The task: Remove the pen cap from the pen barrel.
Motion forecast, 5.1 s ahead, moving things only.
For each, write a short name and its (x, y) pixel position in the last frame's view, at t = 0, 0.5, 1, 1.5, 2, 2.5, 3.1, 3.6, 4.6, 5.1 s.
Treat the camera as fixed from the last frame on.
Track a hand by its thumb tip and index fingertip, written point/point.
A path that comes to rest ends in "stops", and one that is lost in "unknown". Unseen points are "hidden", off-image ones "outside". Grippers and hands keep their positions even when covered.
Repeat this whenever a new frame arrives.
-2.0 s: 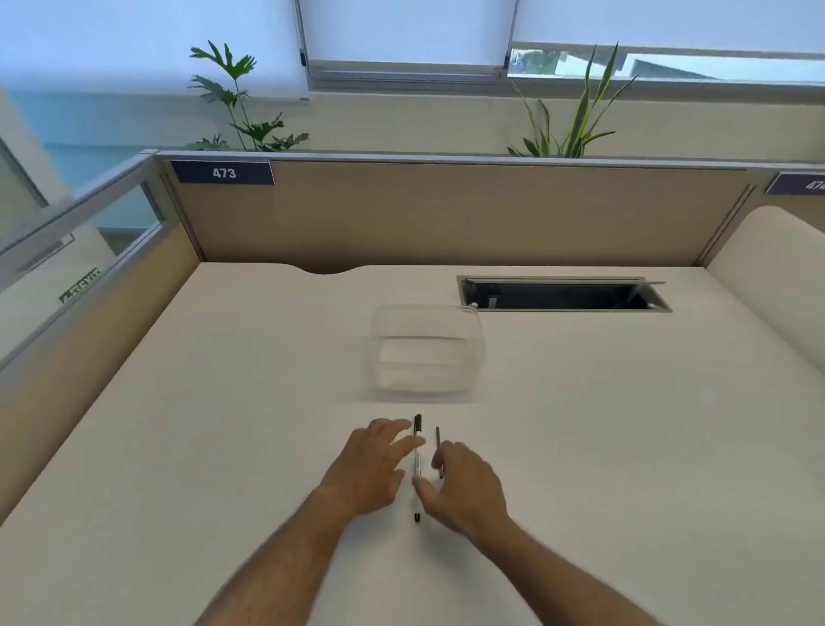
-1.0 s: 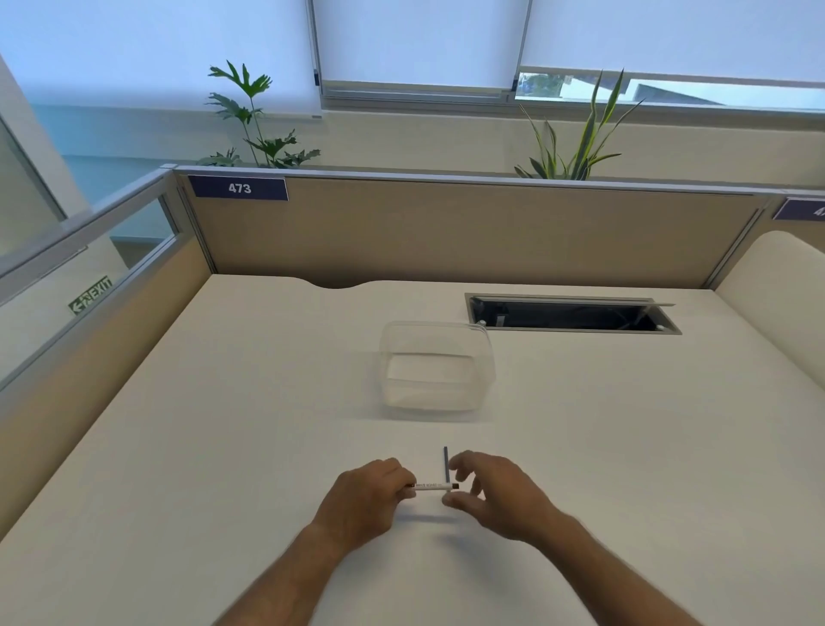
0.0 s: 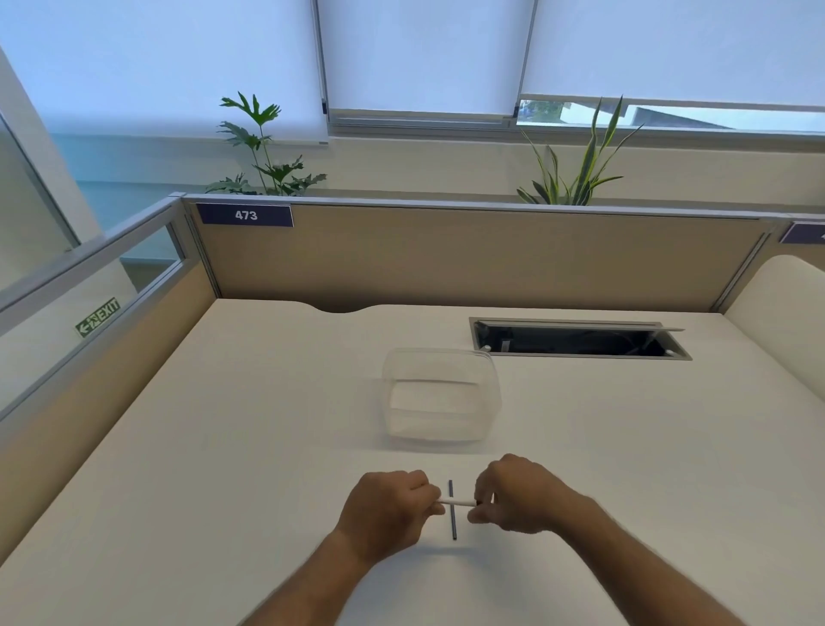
white pen barrel with black end: (431, 501) (436, 486) (435, 481) (432, 488) (432, 484) (432, 485) (431, 482) (424, 481) (420, 477) (406, 466)
left hand: (437, 510)/(423, 507) (439, 479)/(429, 485) (440, 478)/(432, 481) (427, 483)/(429, 488) (435, 501)/(423, 497) (434, 483)/(422, 487) (445, 482)/(432, 482) (426, 477)/(438, 477) (439, 471)/(439, 468) (446, 467)/(434, 467)
right hand: (471, 515)/(478, 503) (477, 496)/(479, 501) (482, 489)/(479, 497) (484, 486)/(494, 499) (471, 487)/(472, 490) (476, 487)/(477, 490) (471, 478)/(473, 480) (465, 495)/(465, 458) (472, 470)/(472, 480) (456, 477)/(458, 467)

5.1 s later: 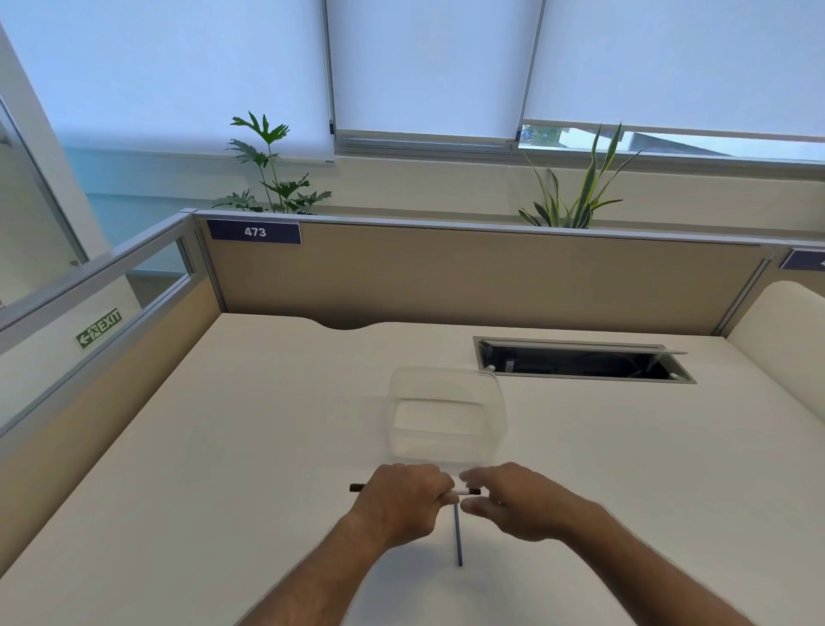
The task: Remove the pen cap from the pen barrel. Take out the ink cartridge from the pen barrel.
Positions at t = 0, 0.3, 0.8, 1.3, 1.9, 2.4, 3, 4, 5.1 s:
white pen barrel with black end: (412, 489) (413, 494) (413, 496) (411, 499) (412, 501) (413, 499) (408, 494) (416, 481) (435, 473)
short black pen cap: (474, 490) (471, 494) (474, 496) (474, 499) (477, 497) (479, 496) (487, 490) (512, 518) hidden
left hand: (454, 490)/(441, 491) (452, 494)/(455, 490) (446, 491)/(462, 489) (449, 493)/(470, 488) (449, 497)/(469, 498) (452, 493)/(460, 492) (445, 484)/(447, 492) (432, 464)/(423, 463) (414, 449)/(410, 462)
right hand: (464, 501)/(465, 491) (474, 490)/(476, 501) (471, 493)/(473, 494) (486, 515)/(496, 518) (480, 518)/(495, 522) (465, 518)/(461, 466) (488, 493)/(483, 486) (514, 540)/(519, 537) (454, 493)/(451, 487)

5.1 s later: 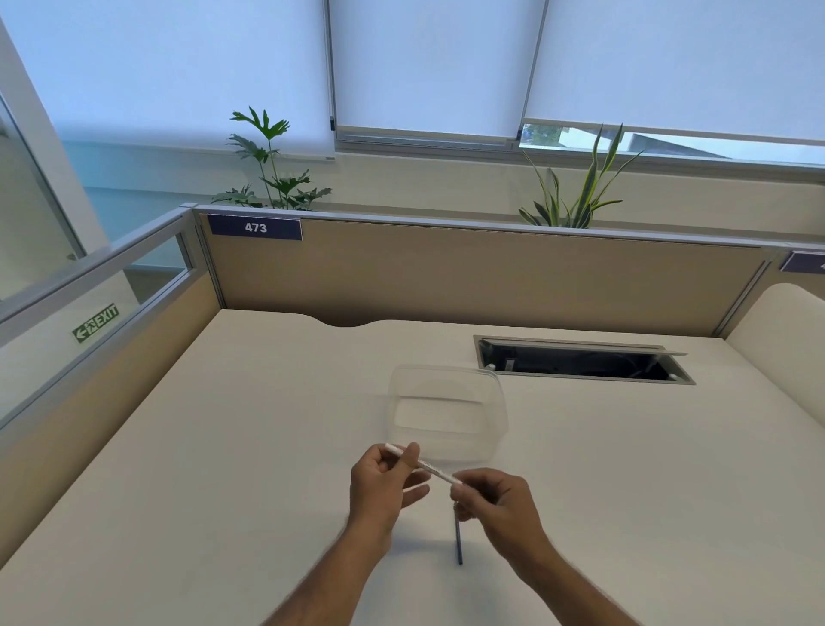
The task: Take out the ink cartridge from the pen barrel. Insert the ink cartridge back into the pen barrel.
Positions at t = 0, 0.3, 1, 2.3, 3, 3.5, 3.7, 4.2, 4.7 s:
white pen barrel with black end: (436, 471) (460, 468) (441, 481) (473, 443) (447, 476) (438, 478) (421, 466) (424, 457) (422, 452)
thin black ink cartridge: hidden hidden hidden (416, 494) (429, 447) (443, 443) (456, 410) (451, 403) (450, 419)
left hand: (415, 447)/(411, 460) (430, 471)/(428, 506) (438, 549)/(427, 495) (421, 510)/(418, 507) (439, 459)/(441, 451) (443, 450)/(450, 440) (425, 444)/(426, 438) (433, 437)/(433, 430) (433, 441)/(433, 433)
right hand: (455, 492)/(452, 485) (466, 464)/(466, 460) (440, 474)/(439, 468) (475, 437)/(481, 430) (455, 482)/(461, 476) (441, 440)/(443, 433) (452, 410)/(450, 400) (446, 404)/(442, 399) (451, 417)/(448, 405)

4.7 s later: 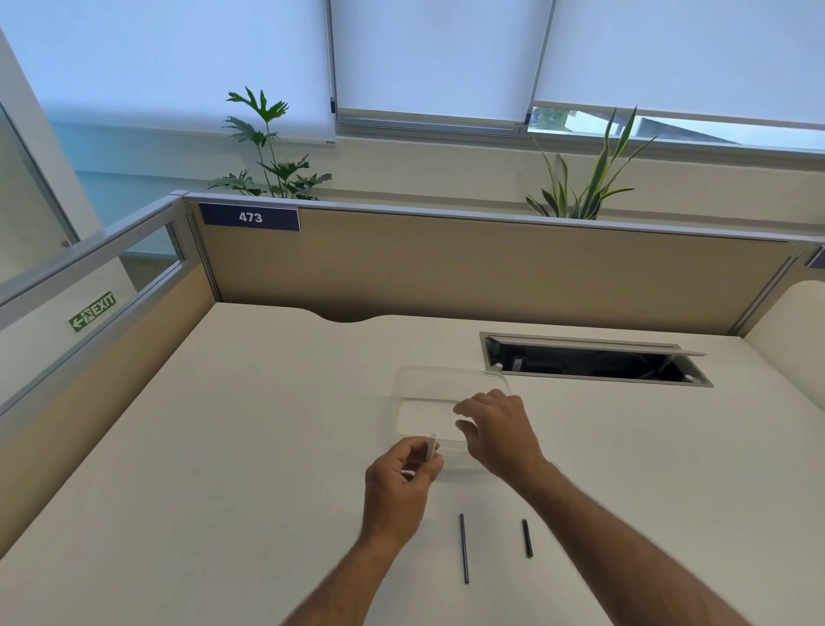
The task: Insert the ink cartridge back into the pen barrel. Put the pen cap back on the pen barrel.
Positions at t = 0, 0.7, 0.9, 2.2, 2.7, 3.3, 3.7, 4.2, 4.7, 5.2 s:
white pen barrel with black end: (428, 467) (423, 476) (426, 476) (429, 489) (428, 489) (412, 490) (413, 494) (406, 503) (415, 507) (415, 510)
short black pen cap: (527, 538) (527, 538) (527, 538) (527, 538) (527, 538) (527, 538) (525, 537) (500, 504) (484, 483) (485, 488)
thin black ink cartridge: (458, 430) (457, 458) stops
thin blue ink cartridge: (464, 549) (469, 549) (474, 555) (474, 439) (465, 452) hidden hidden hidden hidden hidden
left hand: (440, 455)/(440, 447) (436, 469)/(436, 460) (438, 469)/(439, 462) (446, 481)/(450, 463) (447, 480)/(452, 462) (430, 475)/(445, 460) (432, 482)/(450, 468) (432, 486)/(448, 477) (454, 495)/(464, 484) (456, 499)/(466, 484)
right hand: (458, 425)/(455, 412) (459, 560)/(479, 543) (473, 554)/(483, 539) (476, 433)/(476, 424) (458, 451)/(460, 447) (516, 519)/(536, 524) (527, 563)/(545, 565) (501, 519)/(492, 510) (484, 491)/(481, 483) (484, 496)/(480, 488)

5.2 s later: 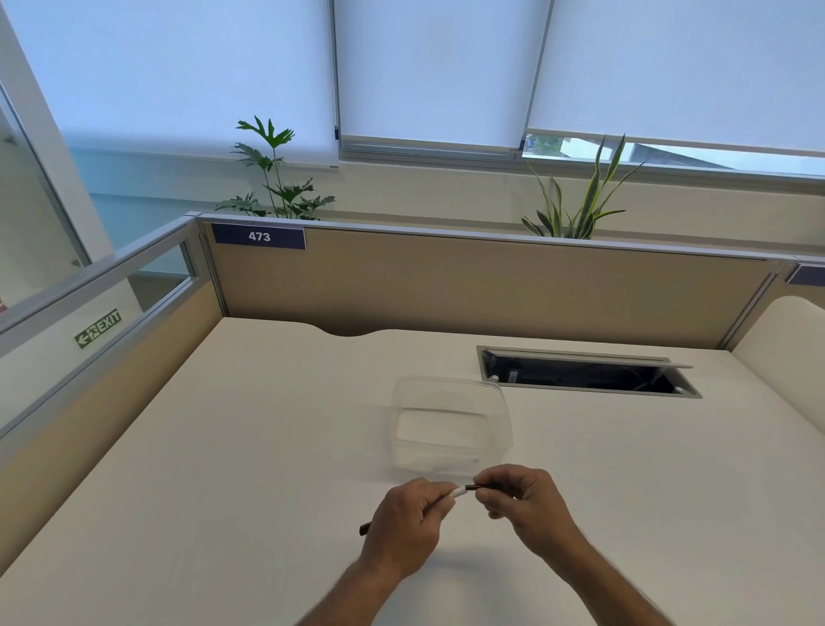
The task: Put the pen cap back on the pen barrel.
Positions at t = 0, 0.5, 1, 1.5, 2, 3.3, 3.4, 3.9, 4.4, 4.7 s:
white pen barrel with black end: (414, 509) (413, 509) (422, 518) (419, 528) (420, 527) (427, 512) (425, 515) (428, 509) (427, 515) (429, 517)
short black pen cap: (480, 487) (483, 489) (487, 507) (482, 509) hidden hidden hidden hidden hidden hidden
left hand: (452, 498)/(462, 484) (451, 499)/(462, 487) (461, 512)/(471, 503) (457, 510)/(461, 524) (462, 508)/(462, 523) (470, 509)/(468, 509) (467, 503)/(464, 511) (473, 507)/(465, 508) (466, 502)/(462, 514) (471, 503)/(468, 517)
right hand: (479, 496)/(475, 488) (480, 498)/(474, 491) (474, 522)/(470, 512) (472, 517)/(467, 510) (476, 510)/(470, 524) (480, 489)/(485, 540) (481, 492)/(482, 528) (485, 493)/(501, 547) (492, 497)/(498, 526) (492, 493)/(510, 528)

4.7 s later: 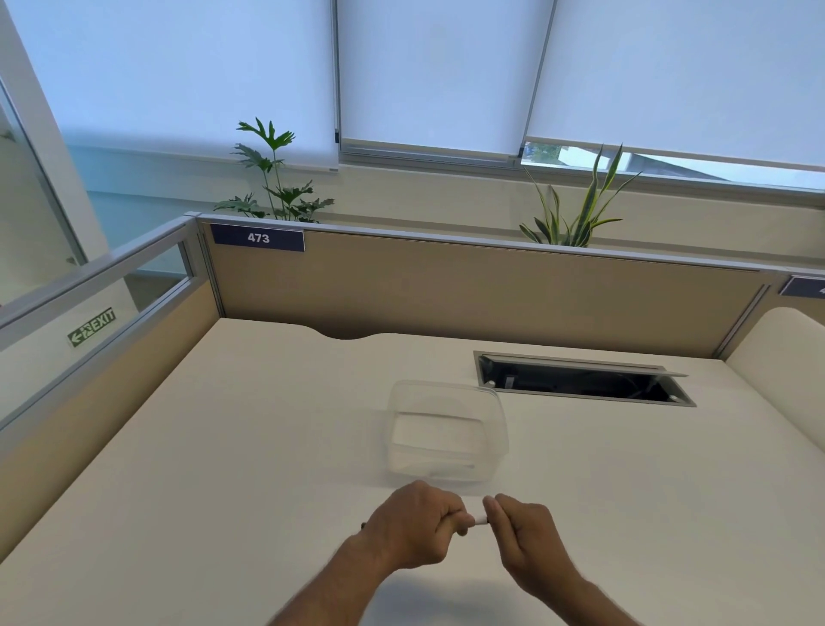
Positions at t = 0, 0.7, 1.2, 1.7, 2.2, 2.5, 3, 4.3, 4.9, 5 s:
white pen barrel with black end: (424, 523) (426, 526) (426, 510) (425, 529) (418, 512) (415, 525) (419, 510) (423, 499) (453, 502) (466, 505)
short black pen cap: hidden hidden hidden hidden (480, 509) hidden hidden (486, 506) (480, 477) (488, 468)
left hand: (466, 509)/(463, 523) (466, 512)/(460, 535) (478, 510)/(459, 505) (465, 514)/(455, 543) (467, 507)/(453, 507) (454, 511)/(445, 540) (470, 519)/(458, 509) (476, 508)/(458, 501) (485, 497)/(468, 488) (483, 511)/(458, 486)
right hand: (488, 499)/(505, 535) (486, 502)/(506, 533) (491, 483)/(499, 533) (483, 506)/(504, 534) (481, 490)/(488, 532) (474, 512)/(483, 525) (481, 502)/(493, 538) (486, 490)/(496, 525) (468, 486)/(462, 479) (476, 479)/(469, 474)

